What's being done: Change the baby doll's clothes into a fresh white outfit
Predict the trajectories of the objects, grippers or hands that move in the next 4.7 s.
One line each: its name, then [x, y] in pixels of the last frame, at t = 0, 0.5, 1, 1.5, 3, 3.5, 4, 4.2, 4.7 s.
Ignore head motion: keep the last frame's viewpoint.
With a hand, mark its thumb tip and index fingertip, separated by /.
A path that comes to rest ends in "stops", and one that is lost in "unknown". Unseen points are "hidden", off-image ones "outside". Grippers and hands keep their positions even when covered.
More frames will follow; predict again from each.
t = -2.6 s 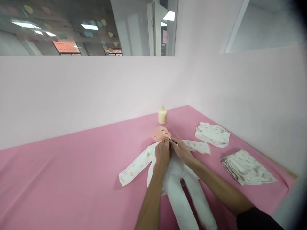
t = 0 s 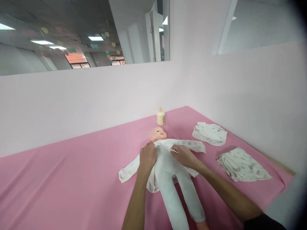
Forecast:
white patterned baby shirt: [164, 152] [163, 148] [164, 148] [166, 155] [166, 157] stops
left hand: [153, 148]/[154, 149] [149, 150]/[150, 153] [158, 146]/[157, 153] [162, 150]/[163, 152] [160, 146]/[164, 147] [163, 145]/[165, 146] [162, 146]/[165, 148] [163, 146]/[166, 148] [161, 145]/[164, 148]
right hand: [174, 151]/[174, 156] [172, 149]/[174, 153] [171, 148]/[177, 151] [169, 146]/[171, 152] [167, 147]/[162, 143] [168, 149]/[161, 144] [169, 151]/[161, 145] [168, 151]/[162, 145] [169, 153]/[161, 146]

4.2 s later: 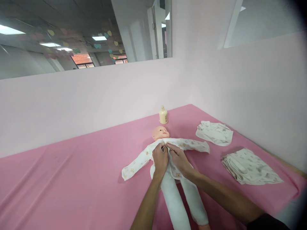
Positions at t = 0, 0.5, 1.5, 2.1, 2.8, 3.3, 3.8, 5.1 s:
left hand: [165, 146]/[169, 148] [163, 145]/[166, 148] [165, 144]/[163, 142] [166, 144]/[165, 143] [166, 144]/[166, 144] [168, 146]/[168, 147] [166, 146]/[165, 143] [164, 161]/[167, 156]
right hand: [170, 151]/[164, 144] [171, 153]/[163, 146] [166, 146]/[167, 148] [169, 147]/[168, 149] [171, 148]/[169, 149] [172, 148]/[171, 149] [171, 146]/[169, 149] [184, 166]/[179, 164]

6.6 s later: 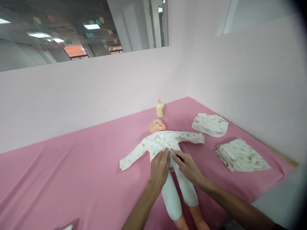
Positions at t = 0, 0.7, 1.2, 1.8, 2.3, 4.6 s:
white patterned baby shirt: [165, 144] [164, 146] [164, 146] [162, 145] [163, 147] [150, 171]
white patterned baby shorts: [69, 227] [69, 227] [69, 227] [69, 227] [69, 227] [95, 191]
left hand: [167, 155]/[169, 150] [166, 154]/[169, 157] [167, 154]/[171, 158] [165, 151]/[167, 157] [165, 150]/[165, 158] [84, 196]/[91, 196]
right hand: [173, 154]/[167, 153] [173, 160]/[168, 150] [173, 160]/[167, 150] [171, 164]/[164, 153] [172, 161]/[166, 150] unknown

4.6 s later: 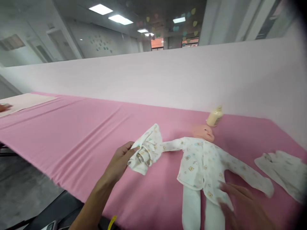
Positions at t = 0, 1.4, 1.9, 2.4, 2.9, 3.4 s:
white patterned baby shorts: [146, 150] [170, 145] [161, 142] [169, 153] [168, 167] [176, 175]
left hand: [140, 148]/[140, 151] [153, 130]/[159, 127] [138, 99]/[135, 81] [149, 113]/[148, 123] [151, 115]/[155, 113] [157, 134]/[154, 135]

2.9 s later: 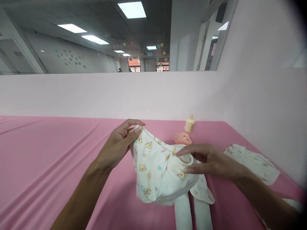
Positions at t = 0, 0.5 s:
white patterned baby shorts: [160, 170] [167, 175]
left hand: [141, 129]/[143, 128] [147, 145]/[143, 147]
right hand: [188, 172]/[176, 157] [193, 149]/[190, 150]

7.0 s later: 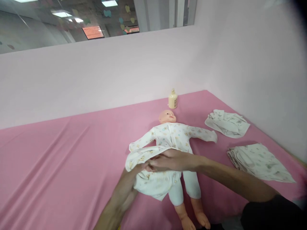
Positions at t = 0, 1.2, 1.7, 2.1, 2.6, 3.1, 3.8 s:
baby doll: [177, 153] [167, 158] stops
white patterned baby shorts: [153, 174] outside outside outside outside [158, 226] [161, 222]
left hand: [149, 164]/[152, 164] [144, 203]/[153, 194] [151, 201]/[162, 185] [149, 206]/[161, 190] [154, 209]/[158, 187] [160, 215]/[163, 191] [165, 209]/[160, 189]
right hand: [159, 160]/[154, 155] [162, 188]/[158, 185] [156, 198]/[160, 174] [164, 205]/[167, 209] outside outside outside/[155, 228]

